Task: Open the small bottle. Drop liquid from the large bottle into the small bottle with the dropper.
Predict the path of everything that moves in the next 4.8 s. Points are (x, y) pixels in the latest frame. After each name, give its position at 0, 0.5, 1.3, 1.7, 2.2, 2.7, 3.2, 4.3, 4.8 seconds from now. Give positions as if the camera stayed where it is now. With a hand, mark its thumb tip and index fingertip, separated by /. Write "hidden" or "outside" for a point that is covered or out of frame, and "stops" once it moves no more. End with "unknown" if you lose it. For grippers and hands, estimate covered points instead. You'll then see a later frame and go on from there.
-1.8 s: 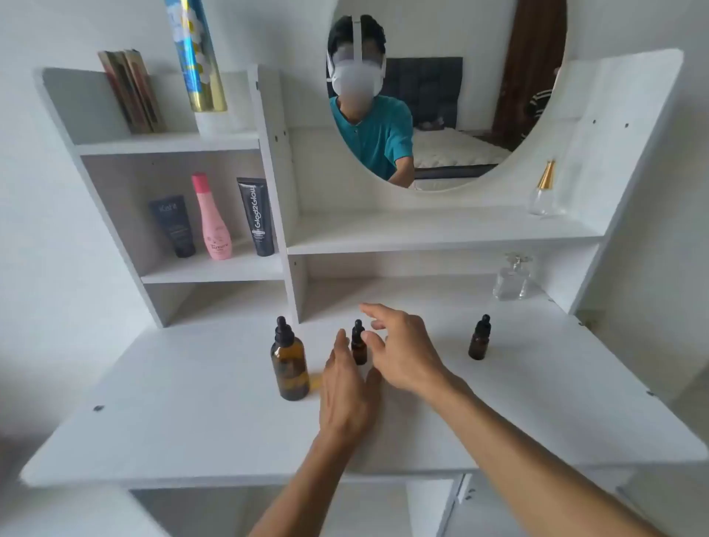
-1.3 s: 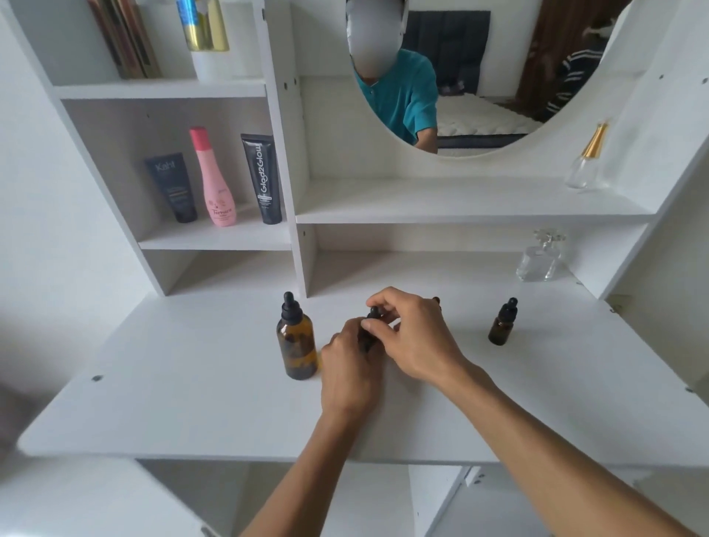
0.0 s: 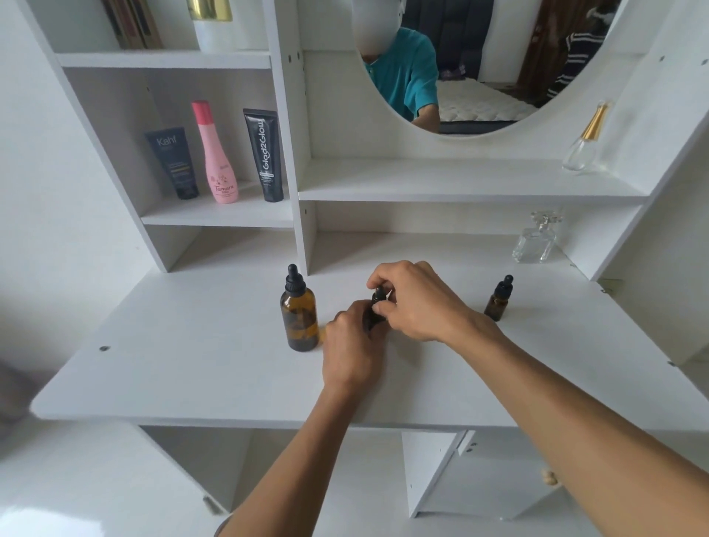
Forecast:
small black dropper cap: (381, 295) (398, 259) (432, 329) (429, 331) (411, 344) stops
left hand: (382, 320)/(381, 312) (384, 321)/(375, 307) (382, 326)/(371, 308) (385, 326)/(372, 307) (381, 358)/(359, 333) (325, 312)/(285, 283) (319, 314)/(300, 295) stops
right hand: (376, 303)/(368, 284) (392, 268)/(384, 257) (418, 333)/(429, 323) (413, 336)/(433, 316) (408, 346)/(439, 313) (305, 290)/(321, 263) (282, 288)/(295, 282) (282, 284)/(289, 262) (284, 285)/(288, 263)

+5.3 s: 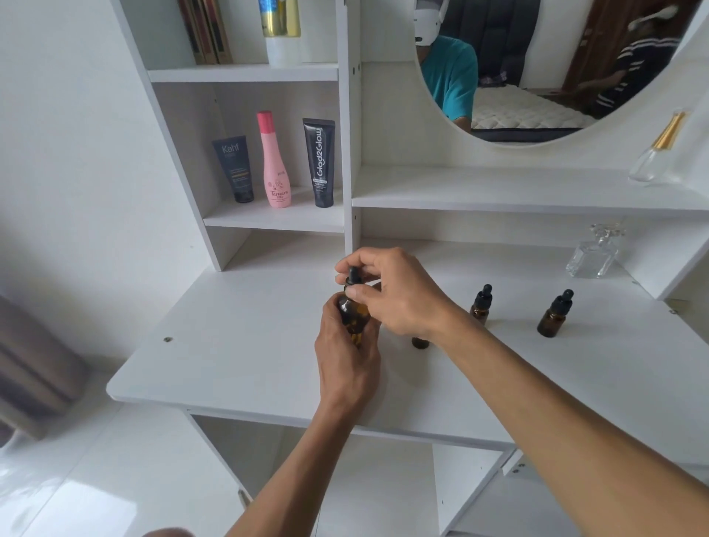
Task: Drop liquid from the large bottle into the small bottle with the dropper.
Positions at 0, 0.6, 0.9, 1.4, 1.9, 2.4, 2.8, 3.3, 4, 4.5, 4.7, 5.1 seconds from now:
large glass dropper with black cap: (354, 281) (354, 280) (358, 253) (354, 238) (353, 276) (354, 288) (353, 291) (352, 271) (400, 201) (452, 245) (449, 251) (444, 257)
right hand: (351, 288)/(339, 272) (339, 292)/(348, 279) (349, 263)/(344, 247) (352, 215)/(349, 226) (348, 255)/(349, 269) (346, 267)/(348, 279) (346, 269)/(347, 283) (347, 252)/(347, 261) (405, 173)/(400, 180) (457, 220)/(450, 229) (453, 227)/(447, 234) (446, 233)/(441, 241)

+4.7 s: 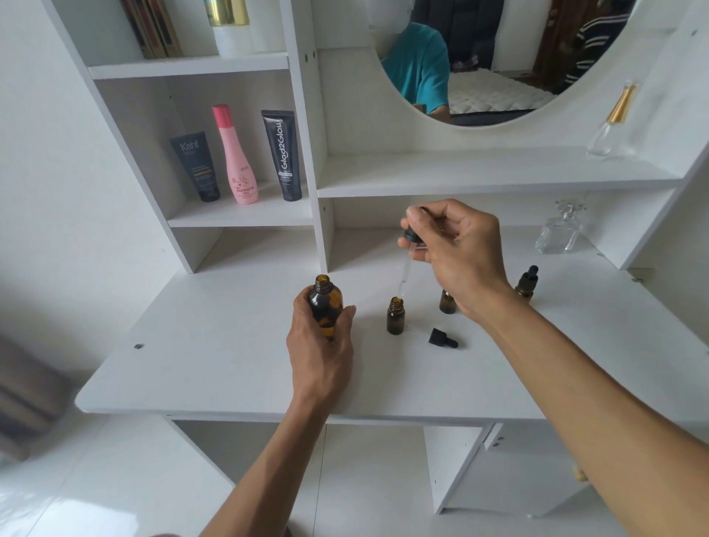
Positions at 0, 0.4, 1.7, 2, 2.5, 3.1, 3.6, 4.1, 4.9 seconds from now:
large glass dropper with black cap: (413, 235) (409, 242) (401, 243) (402, 242) (401, 240) (335, 202) (319, 216) (318, 256) (321, 281)
right hand: (414, 211)/(409, 218) (409, 218)/(405, 226) (397, 217)/(397, 231) (397, 215)/(400, 230) (398, 214)/(397, 226) (329, 170)/(330, 183) (313, 187)/(313, 201) (310, 232)/(316, 246) (309, 256)/(316, 272)

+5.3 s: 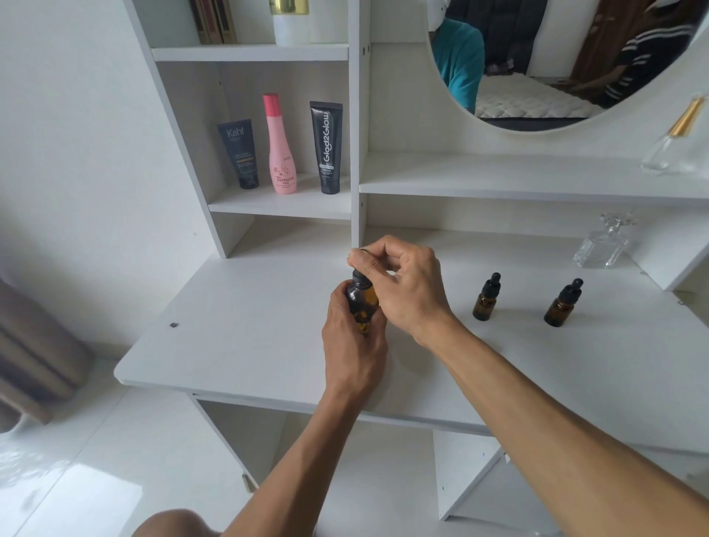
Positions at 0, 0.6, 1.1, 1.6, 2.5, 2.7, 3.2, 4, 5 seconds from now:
large glass dropper with black cap: (361, 277) (364, 249) (375, 218) (414, 193) (457, 241) (454, 246) (448, 251) (447, 247) (389, 196)
right hand: (354, 250)/(357, 265) (358, 225)/(361, 235) (372, 190)/(373, 201) (416, 159)/(414, 170) (460, 215)/(456, 223) (456, 219)/(453, 228) (448, 225)/(447, 238) (446, 219)/(446, 236) (390, 159)/(391, 182)

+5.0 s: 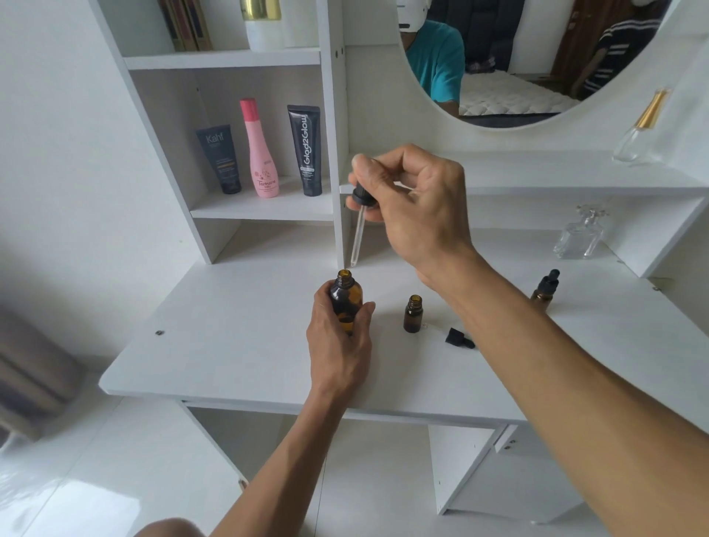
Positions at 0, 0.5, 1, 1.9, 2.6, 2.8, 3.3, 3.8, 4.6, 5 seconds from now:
large glass dropper with black cap: (363, 196) (348, 218) (342, 261) (344, 277) (343, 250) (347, 237) (373, 190) (427, 205) (430, 241) (425, 249)
right hand: (362, 159)/(365, 182) (341, 186)/(348, 207) (334, 235)/(341, 252) (334, 250)/(341, 265) (337, 227)/(343, 237) (341, 212)/(346, 222) (373, 155)/(375, 168) (424, 172)/(427, 184) (426, 214)/(428, 224) (421, 222)/(423, 236)

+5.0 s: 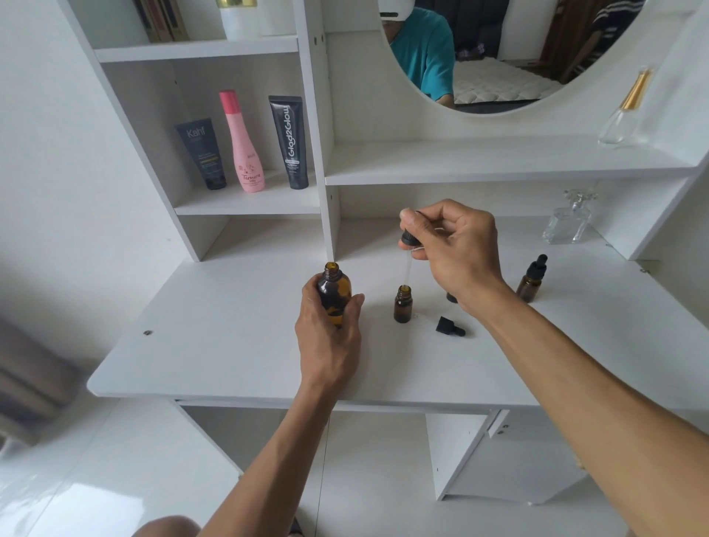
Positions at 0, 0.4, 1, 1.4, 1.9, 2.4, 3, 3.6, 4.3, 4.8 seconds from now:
large glass dropper with black cap: (411, 238) (409, 238) (412, 230) (413, 230) (413, 218) (340, 195) (330, 251) (331, 270) stops
right hand: (406, 211)/(409, 225) (401, 212)/(407, 229) (403, 201)/(410, 221) (406, 200)/(412, 220) (408, 187)/(413, 209) (330, 160)/(339, 175) (317, 228)/(326, 238) (315, 248)/(326, 253) (312, 253)/(327, 256) (341, 229)/(353, 236)

